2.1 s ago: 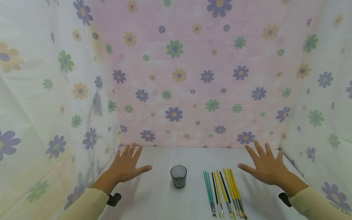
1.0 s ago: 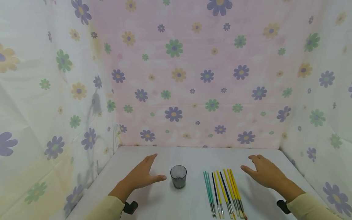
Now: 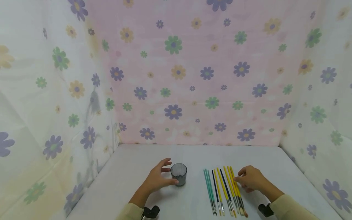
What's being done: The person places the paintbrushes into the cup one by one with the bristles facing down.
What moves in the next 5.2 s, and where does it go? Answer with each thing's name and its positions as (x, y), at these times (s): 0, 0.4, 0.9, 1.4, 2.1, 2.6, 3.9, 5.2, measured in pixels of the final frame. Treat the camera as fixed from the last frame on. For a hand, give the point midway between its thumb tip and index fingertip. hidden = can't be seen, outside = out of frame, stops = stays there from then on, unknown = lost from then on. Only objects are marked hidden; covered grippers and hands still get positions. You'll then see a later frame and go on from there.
yellow paintbrush with brown bristles: (239, 192) (239, 192) (239, 193) (240, 192) (240, 189) (236, 181) (215, 158) (191, 154)
right hand: (233, 177) (232, 182) (232, 183) (233, 183) (233, 179) (229, 169) (213, 149) (189, 148)

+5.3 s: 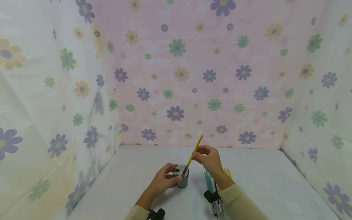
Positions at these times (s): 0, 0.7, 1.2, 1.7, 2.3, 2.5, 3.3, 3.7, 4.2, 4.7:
yellow paintbrush with brown bristles: (192, 156) (188, 162) stops
yellow paintbrush with pale bristles: (230, 174) (230, 174) (230, 174) (230, 174) (230, 174) (230, 174) (230, 174) (230, 174) (230, 174) (242, 196)
right hand: (190, 151) (186, 157) (186, 158) (192, 159) (208, 161) (213, 162) (231, 172) (234, 178) (232, 183) (228, 185)

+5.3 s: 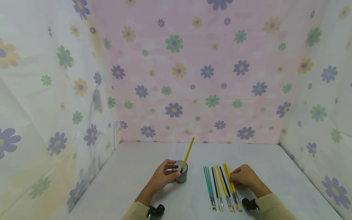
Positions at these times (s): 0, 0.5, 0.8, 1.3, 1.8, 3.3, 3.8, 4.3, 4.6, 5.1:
yellow paintbrush with pale bristles: (233, 188) (232, 176) (229, 171) (225, 167) (223, 160) (199, 151) (194, 157) (191, 160) stops
right hand: (227, 178) (227, 170) (225, 165) (222, 160) (220, 153) (200, 148) (193, 153) (190, 157) (188, 158) (188, 159)

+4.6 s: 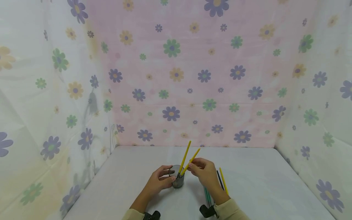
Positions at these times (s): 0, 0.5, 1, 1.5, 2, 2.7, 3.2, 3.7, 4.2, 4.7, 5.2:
right hand: (185, 162) (185, 163) (188, 163) (196, 161) (208, 164) (222, 170) (227, 177) (223, 181) (220, 182) stops

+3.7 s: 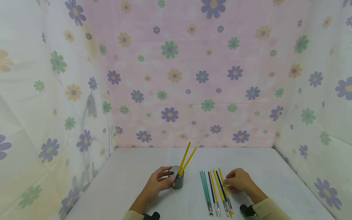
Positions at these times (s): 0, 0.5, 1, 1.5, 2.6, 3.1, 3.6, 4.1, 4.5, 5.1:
slim yellow paintbrush: (226, 191) (225, 191) (224, 191) (224, 191) (212, 161) (205, 156) (197, 155) (192, 160) (190, 162) (186, 166)
right hand: (222, 181) (219, 183) (218, 183) (218, 182) (208, 153) (205, 150) (198, 151) (192, 155) (189, 157) (184, 162)

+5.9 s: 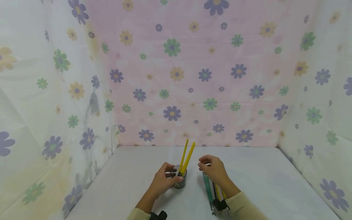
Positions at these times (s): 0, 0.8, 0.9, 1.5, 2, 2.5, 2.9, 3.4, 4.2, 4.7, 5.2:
dark blue paintbrush: (223, 190) (223, 190) (223, 190) (223, 190) (221, 196) (221, 195) (221, 196) (219, 194) (215, 179) (211, 170) (207, 159)
right hand: (194, 162) (215, 167) (218, 169) (221, 179) (218, 182) (217, 182) (216, 182) (217, 180) (214, 161) (211, 157) (211, 149)

